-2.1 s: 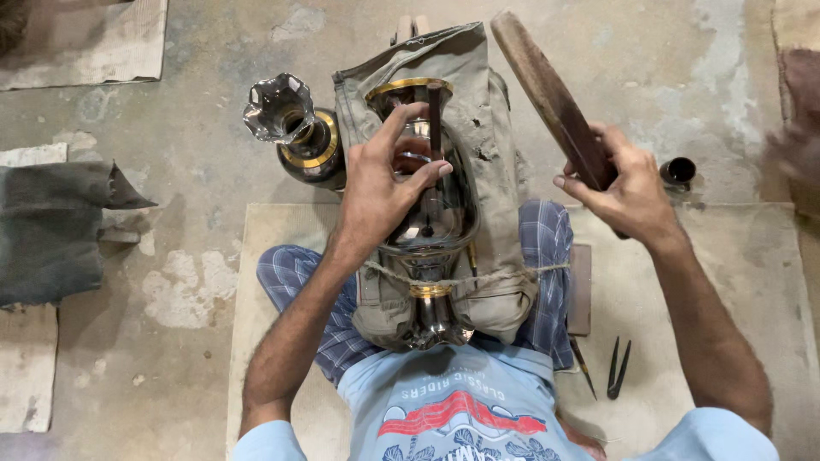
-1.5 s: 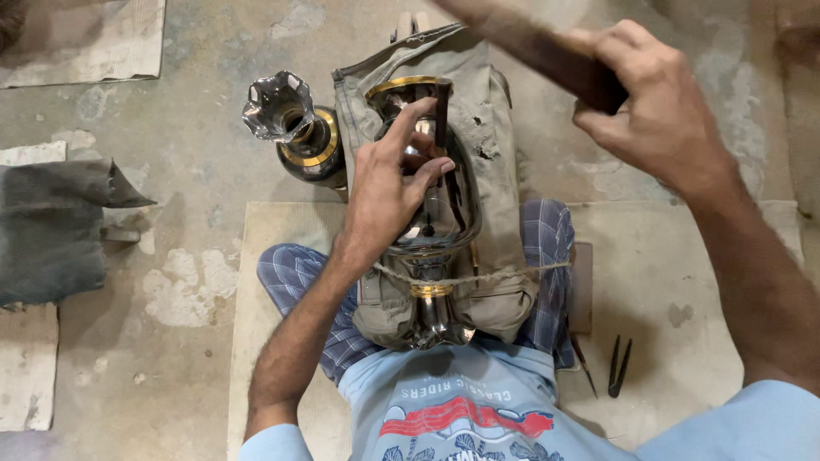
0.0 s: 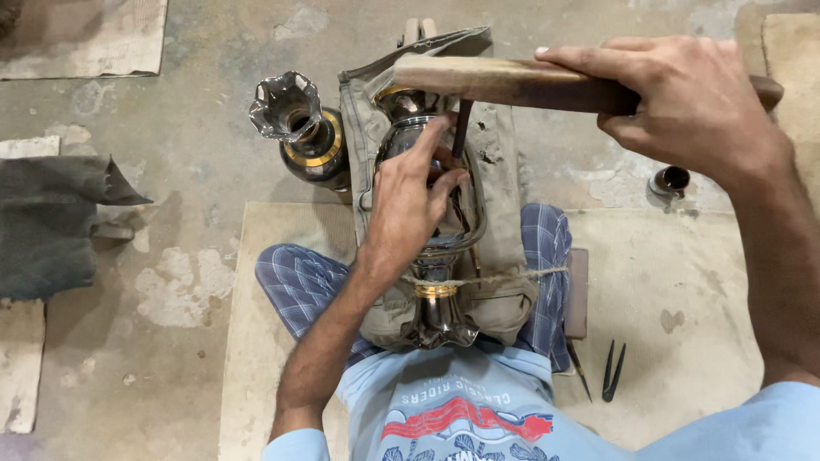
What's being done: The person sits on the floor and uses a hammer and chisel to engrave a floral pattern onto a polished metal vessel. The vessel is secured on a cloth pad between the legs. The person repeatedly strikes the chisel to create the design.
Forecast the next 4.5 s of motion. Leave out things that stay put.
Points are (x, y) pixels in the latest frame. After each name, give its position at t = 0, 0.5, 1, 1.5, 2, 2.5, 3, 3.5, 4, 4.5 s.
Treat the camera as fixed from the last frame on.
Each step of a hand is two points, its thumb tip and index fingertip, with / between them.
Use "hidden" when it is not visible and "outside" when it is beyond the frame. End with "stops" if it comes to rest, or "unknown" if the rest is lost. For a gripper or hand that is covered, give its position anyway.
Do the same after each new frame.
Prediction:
wooden mallet stick: (583, 87) (582, 54) (576, 53) (569, 70) (575, 86) (595, 100) (606, 105) (572, 144) (532, 214) (604, 218)
dark metal chisel: (460, 138) (453, 132) (453, 134) (457, 137) (458, 139) (458, 141) (461, 144) (426, 153) (500, 208) (506, 217)
left hand: (461, 174)/(449, 111) (459, 172)/(444, 113) (460, 173)/(445, 115) (462, 177)/(447, 118) (463, 178)/(448, 120) (463, 180)/(448, 126) (466, 183)/(453, 128) (443, 191)/(422, 129) (474, 235)/(503, 187) (477, 240)/(512, 200)
right hand: (609, 113)/(557, 38) (615, 99)/(566, 22) (609, 106)/(550, 31) (609, 116)/(557, 37) (611, 115)/(558, 44) (615, 116)/(562, 38) (622, 131)/(573, 51) (594, 199)/(586, 129) (544, 253)/(549, 199) (593, 240)/(615, 198)

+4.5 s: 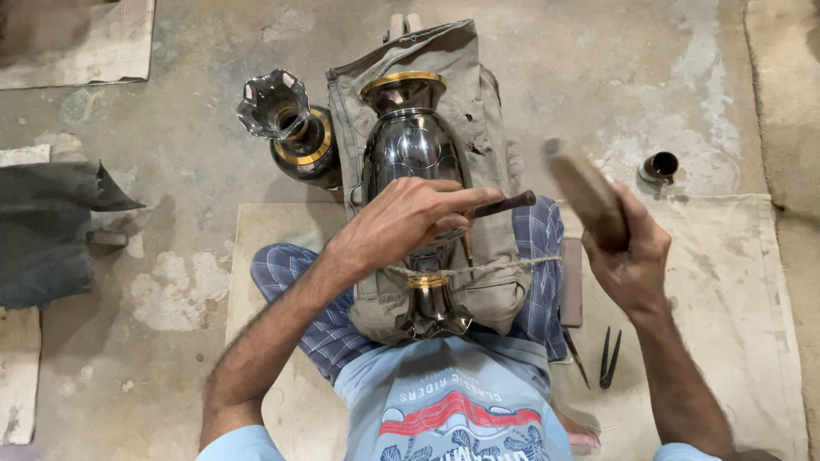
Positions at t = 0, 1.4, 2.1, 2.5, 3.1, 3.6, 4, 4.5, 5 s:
wooden mallet stick: (594, 205) (547, 214) (536, 214) (612, 200) (624, 91) (590, 101) (586, 106) (579, 150) (578, 218)
dark metal chisel: (497, 206) (455, 146) (492, 188) (495, 193) (455, 151) (423, 158) (416, 158) (469, 164) (494, 170)
left hand: (469, 230)/(502, 189) (445, 192)/(455, 133) (458, 212)/(500, 171) (462, 211)/(497, 177) (444, 190)/(449, 143) (437, 193)/(414, 148) (436, 190)/(412, 148) (448, 199)/(465, 150) (462, 204)/(496, 162)
right hand: (585, 227)/(604, 184) (560, 265)/(562, 206) (557, 264)/(560, 203) (587, 242)/(619, 191) (611, 158)/(626, 88) (617, 128)/(567, 70) (615, 124)/(556, 62) (603, 175)/(602, 113) (559, 261)/(595, 207)

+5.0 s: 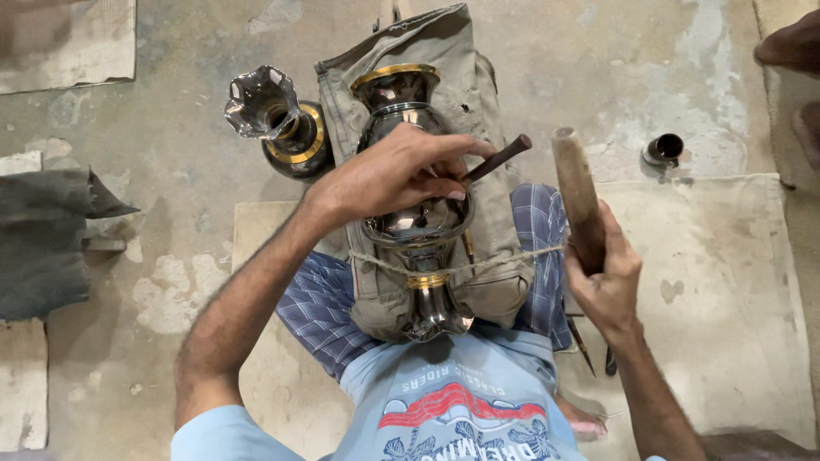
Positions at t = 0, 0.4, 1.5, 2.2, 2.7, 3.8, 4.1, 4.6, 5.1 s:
wooden mallet stick: (580, 207) (525, 241) (567, 230) (607, 104) (577, 110) (552, 105) (544, 81) (548, 76) (544, 90)
dark metal chisel: (493, 163) (504, 194) (505, 201) (461, 142) (456, 142) (424, 146) (421, 150) (427, 144) (448, 142)
left hand: (461, 199)/(495, 155) (466, 209)/(510, 179) (459, 208)/(503, 182) (444, 182)/(458, 132) (443, 182)/(449, 133) (441, 177)/(421, 133) (442, 180)/(416, 136) (444, 181)/(423, 137) (447, 184)/(442, 135)
right hand: (562, 251)/(598, 196) (532, 284)/(541, 227) (554, 260)/(588, 225) (589, 169)/(624, 87) (612, 139)/(597, 60) (569, 142)/(542, 74) (580, 115)/(534, 45) (584, 100)/(515, 27) (582, 124)/(535, 40)

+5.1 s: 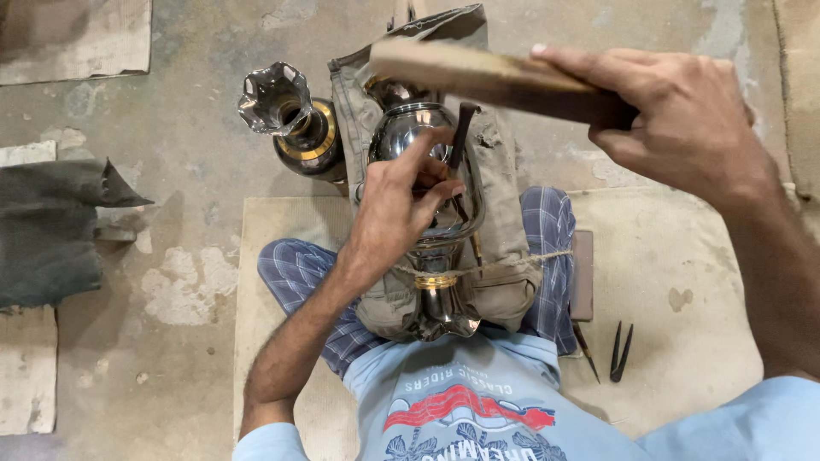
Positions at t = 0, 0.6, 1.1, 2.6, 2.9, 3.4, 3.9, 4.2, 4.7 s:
wooden mallet stick: (557, 93) (629, 126) (602, 198) (607, 200) (659, 206) (577, 241) (664, 172) (660, 129) (578, 165)
dark metal chisel: (459, 143) (494, 157) (513, 196) (495, 189) (499, 202) (500, 226) (476, 173) (478, 172) (486, 178)
left hand: (456, 185)/(452, 136) (468, 199)/(489, 147) (473, 212)/(512, 178) (459, 211)/(495, 172) (463, 218)/(502, 185) (444, 221)/(500, 202) (451, 206)/(476, 159) stops
right hand: (595, 129)/(551, 44) (602, 187)/(603, 128) (580, 236)/(600, 207) (536, 260)/(552, 240) (586, 240)/(617, 211) (579, 250)/(595, 233) (585, 229)/(616, 195) (610, 208)/(643, 169) (613, 192)/(623, 140)

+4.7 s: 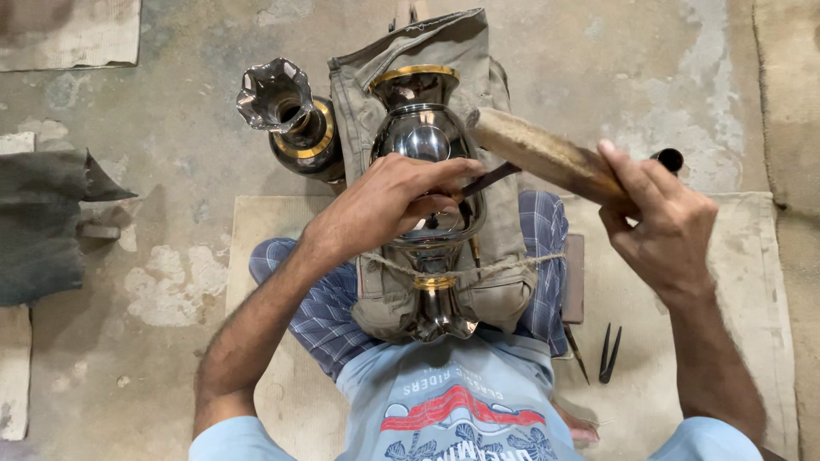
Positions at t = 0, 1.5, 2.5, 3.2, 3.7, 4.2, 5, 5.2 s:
wooden mallet stick: (574, 169) (560, 91) (566, 113) (577, 110) (595, 80) (574, 137) (643, 263) (605, 198)
dark metal chisel: (487, 179) (409, 174) (438, 163) (442, 160) (448, 163) (475, 171) (500, 229) (483, 164)
left hand: (457, 209)/(480, 160) (431, 197)/(401, 156) (443, 198)/(430, 149) (445, 200)/(434, 150) (450, 202)/(442, 149) (452, 208)/(471, 158) (455, 230)/(495, 203) (457, 203)/(484, 159)
right hand: (607, 196)/(618, 146) (567, 106)/(498, 50) (591, 136)/(545, 72) (601, 136)/(553, 62) (606, 130)/(609, 46) (598, 161)/(608, 120) (592, 224)/(608, 215) (590, 228)/(609, 201)

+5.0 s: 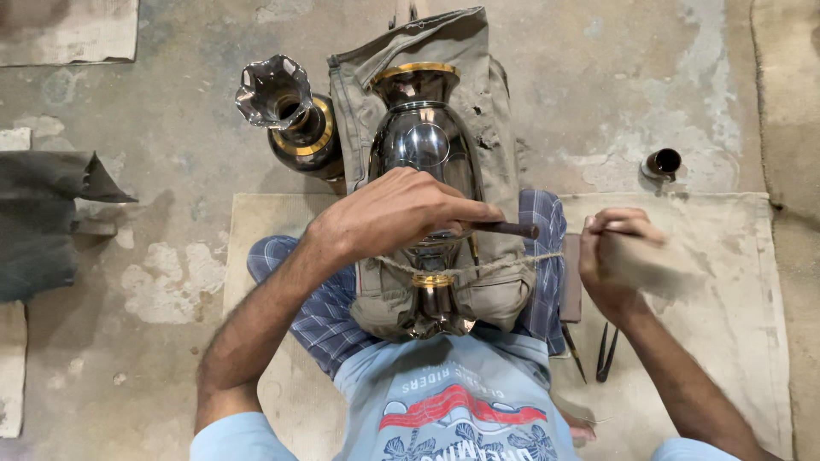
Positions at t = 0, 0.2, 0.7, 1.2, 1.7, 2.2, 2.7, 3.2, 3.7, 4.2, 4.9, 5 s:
wooden mallet stick: (641, 262) (604, 198) (561, 182) (580, 155) (592, 123) (575, 78) (534, 60) (524, 70) (556, 79) (515, 40) (576, 79) (589, 51)
dark metal chisel: (500, 228) (482, 163) (490, 167) (487, 164) (466, 150) (426, 150) (405, 158) (395, 173) (401, 164) (403, 161) (438, 146) (439, 147)
left hand: (455, 229)/(494, 202) (457, 201)/(484, 158) (455, 196)/(490, 150) (454, 197)/(483, 148) (449, 188)/(460, 138) (437, 187)/(421, 141) (431, 189)/(403, 149) (427, 196)/(392, 162) (431, 187)/(398, 152) (433, 185)/(398, 150) (448, 186)/(431, 138) (449, 186)/(434, 139)
right hand: (591, 223)/(607, 215) (588, 228)/(607, 200) (582, 220)/(585, 165) (608, 182)/(622, 137) (623, 147)/(614, 83) (614, 93)/(571, 28) (574, 56)/(534, 15) (564, 60)/(502, 19) (591, 80)/(531, 39) (571, 63)/(529, 10) (603, 100)/(548, 30) (598, 94)/(573, 15)

